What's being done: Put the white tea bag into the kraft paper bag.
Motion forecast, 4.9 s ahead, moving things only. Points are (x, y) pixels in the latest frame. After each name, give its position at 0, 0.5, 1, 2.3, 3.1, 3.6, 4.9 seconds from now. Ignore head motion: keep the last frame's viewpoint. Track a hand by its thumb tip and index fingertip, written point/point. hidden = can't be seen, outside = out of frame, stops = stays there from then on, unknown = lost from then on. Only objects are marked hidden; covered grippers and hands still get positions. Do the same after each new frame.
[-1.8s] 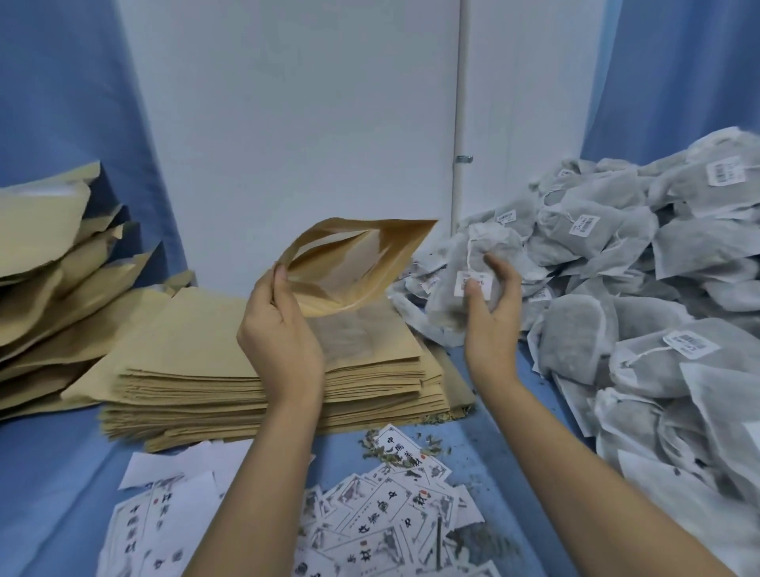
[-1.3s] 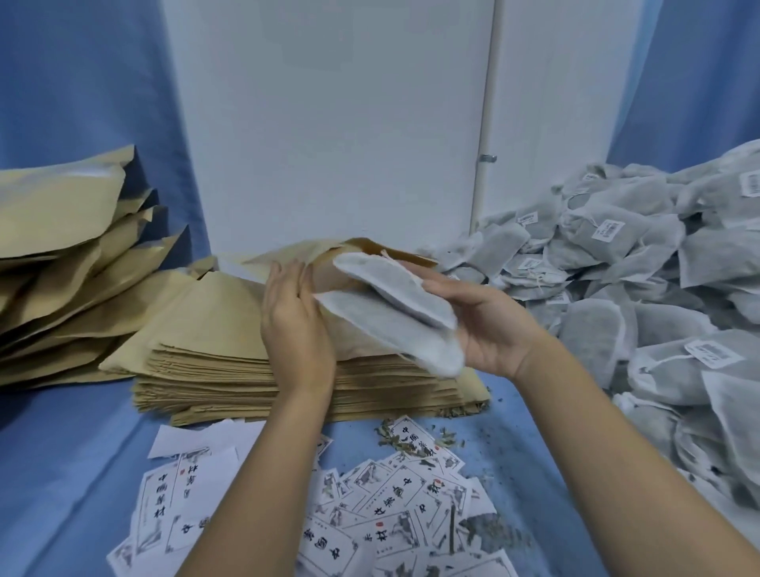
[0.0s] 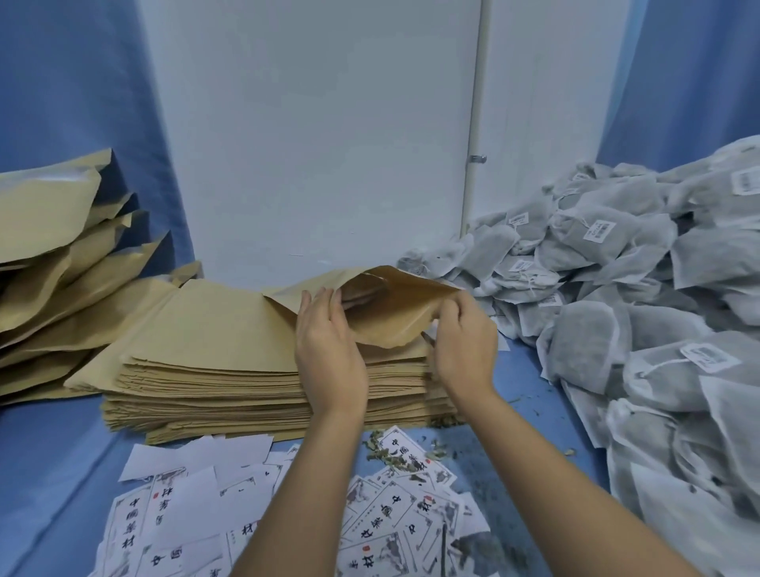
kraft paper bag: (368, 307) (381, 295) (430, 307) (394, 292) (392, 313) (396, 312) (427, 304)
white tea bag with barcode tag: hidden hidden (560, 317) (487, 321) hidden hidden hidden
left hand: (333, 300)/(329, 287) (335, 289)/(333, 278) (379, 298)/(375, 282) (341, 280)/(340, 267) (387, 320)/(376, 306) (389, 321)/(378, 308) (378, 293)/(380, 284)
right hand: (452, 303)/(436, 316) (440, 342)/(425, 327) (554, 335)/(596, 324) (504, 317)/(505, 290) (382, 312)/(363, 310) (391, 304)/(380, 305) (565, 307)/(531, 320)

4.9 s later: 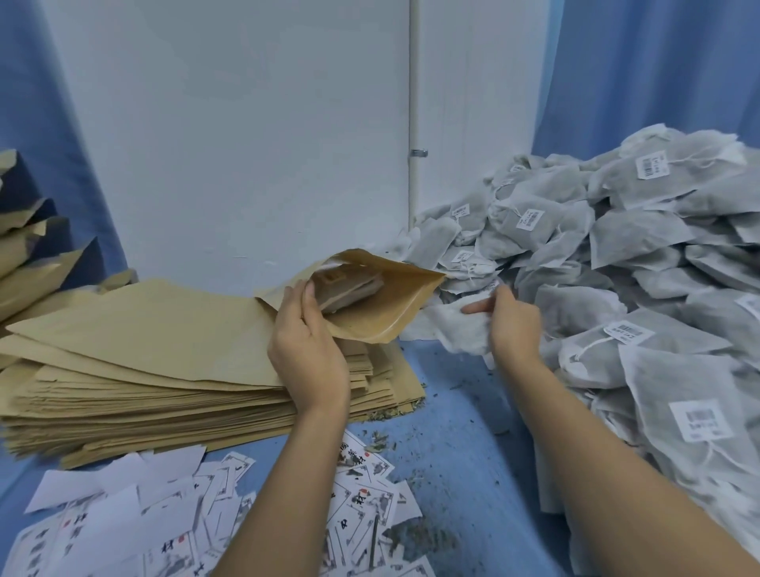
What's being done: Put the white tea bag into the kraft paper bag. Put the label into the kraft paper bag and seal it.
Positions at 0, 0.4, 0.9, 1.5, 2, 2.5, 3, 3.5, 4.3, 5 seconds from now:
kraft paper bag: (356, 297) (326, 294) (290, 324) (276, 323) (270, 333) (265, 330) (265, 319) (261, 319) (288, 332) (284, 335)
white tea bag: (463, 324) (344, 309) hidden hidden hidden hidden hidden hidden hidden hidden
white printed paper label: hidden hidden hidden hidden hidden (253, 441) (262, 343) hidden hidden hidden
left hand: (304, 289)/(309, 281) (293, 302)/(287, 288) (253, 329)/(245, 305) (208, 327)/(209, 317) (200, 333)/(200, 324) (189, 337)/(192, 328) (200, 334)/(208, 332) (199, 332)/(199, 321) (262, 363)/(260, 389) (268, 371)/(262, 387)
right hand: (495, 292)/(465, 307) (378, 295)/(355, 290) (295, 306)/(289, 302) (241, 406)/(239, 443) (282, 517)/(289, 466) (241, 408)/(230, 415) (290, 336)/(274, 345) (215, 337)/(237, 392) (263, 368)/(261, 396) (286, 363)/(296, 388)

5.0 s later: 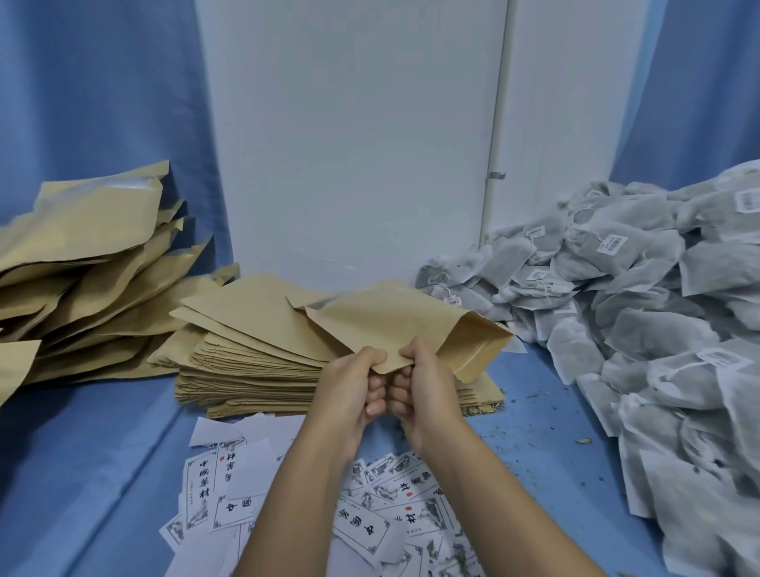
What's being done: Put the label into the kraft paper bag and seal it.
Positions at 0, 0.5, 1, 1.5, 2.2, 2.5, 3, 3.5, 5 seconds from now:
kraft paper bag: (401, 326) (401, 327) (400, 327) (380, 328) (342, 331) (325, 327) (302, 325) (324, 326) (74, 182)
left hand: (385, 355)/(386, 367) (378, 356)/(366, 364) (367, 352)/(359, 358) (367, 351)/(368, 361) (370, 349)/(367, 367) (377, 353)/(371, 368) (376, 364)/(377, 381) (358, 356)/(359, 369) (6, 214)/(6, 213)
right hand: (397, 351)/(411, 372) (411, 351)/(420, 362) (425, 350)/(431, 359) (396, 356)/(406, 368) (387, 355)/(398, 373) (395, 361)/(411, 372) (377, 367)/(380, 379) (400, 356)/(409, 372) (153, 197)/(160, 196)

